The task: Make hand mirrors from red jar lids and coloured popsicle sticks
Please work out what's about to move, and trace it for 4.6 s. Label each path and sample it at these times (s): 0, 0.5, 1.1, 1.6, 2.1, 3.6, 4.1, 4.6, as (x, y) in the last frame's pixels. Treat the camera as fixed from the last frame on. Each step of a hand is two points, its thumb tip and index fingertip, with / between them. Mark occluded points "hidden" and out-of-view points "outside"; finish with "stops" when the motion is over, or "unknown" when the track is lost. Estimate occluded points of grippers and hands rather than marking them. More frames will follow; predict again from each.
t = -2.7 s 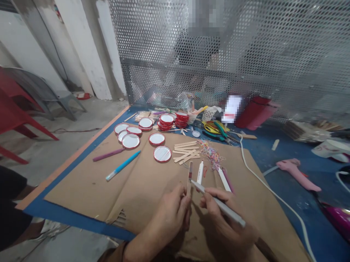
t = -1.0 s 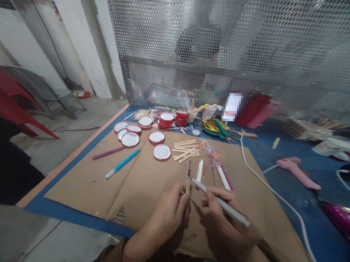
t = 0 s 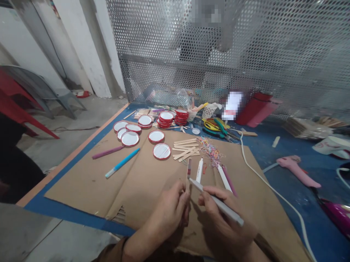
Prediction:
light grey marker: (216, 201) (217, 200) (218, 202) (215, 200) (217, 200) (216, 201) (232, 205) (252, 209)

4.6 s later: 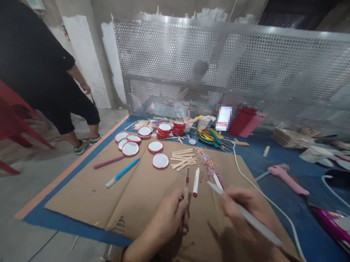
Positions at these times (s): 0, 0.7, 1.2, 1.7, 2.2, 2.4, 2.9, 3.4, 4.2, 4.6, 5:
light grey marker: (242, 212) (210, 204) (213, 204) (211, 203) (211, 204) (214, 206) (210, 205) (212, 203) (211, 204) (211, 203) (212, 200)
right hand: (225, 194)/(225, 194) (198, 192)/(195, 192) (200, 191)/(197, 195) (198, 192)/(195, 196) (199, 192)/(195, 196) (200, 191)/(196, 195) (198, 193)/(194, 196) (199, 190)/(195, 194) (198, 192)/(195, 195) (198, 192)/(195, 196) (199, 188)/(196, 188)

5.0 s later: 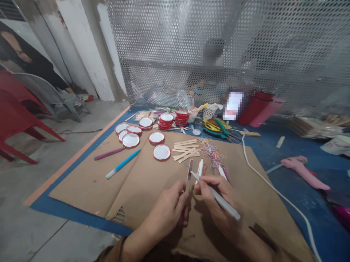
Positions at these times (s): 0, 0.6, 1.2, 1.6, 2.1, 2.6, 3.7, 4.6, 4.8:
light grey marker: (215, 194) (214, 193) (218, 191) (224, 194) (222, 200) (220, 212) (217, 205) (215, 204) (214, 203)
right hand: (201, 181)/(197, 181) (200, 180)/(198, 183) (203, 179)/(200, 181) (207, 181)/(205, 186) (208, 188)/(205, 185) (204, 195)/(202, 202) (203, 191)/(200, 195) (201, 191)/(198, 193) (200, 190)/(198, 193)

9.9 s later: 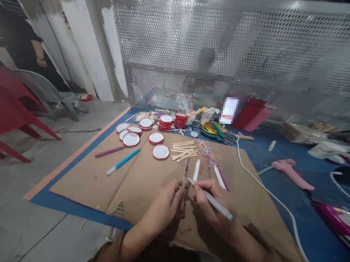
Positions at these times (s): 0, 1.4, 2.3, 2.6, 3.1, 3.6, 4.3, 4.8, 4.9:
coloured popsicle stick: (185, 180) (184, 178) (167, 173) (172, 177) (192, 185) (190, 185) (186, 184) (187, 190) (189, 191)
light grey marker: (210, 197) hidden (211, 159) stops
red jar lid with mirror: (161, 152) (161, 152) (177, 182) stops
pink hot glue gun: (290, 171) (290, 171) (290, 171) (290, 171) (288, 166) (329, 158) outside hidden outside
left hand: (187, 186)/(189, 194) (179, 189)/(177, 196) (168, 181)/(170, 184) (176, 186)/(175, 187) (181, 199)/(179, 209) (178, 197)/(180, 203) (177, 193)/(179, 201) (180, 198)/(180, 201) (182, 198)/(181, 201)
right hand: (197, 188)/(195, 190) (197, 151)/(192, 146) (179, 193)/(172, 167) (202, 178)/(196, 177) (283, 172)/(288, 172) unknown

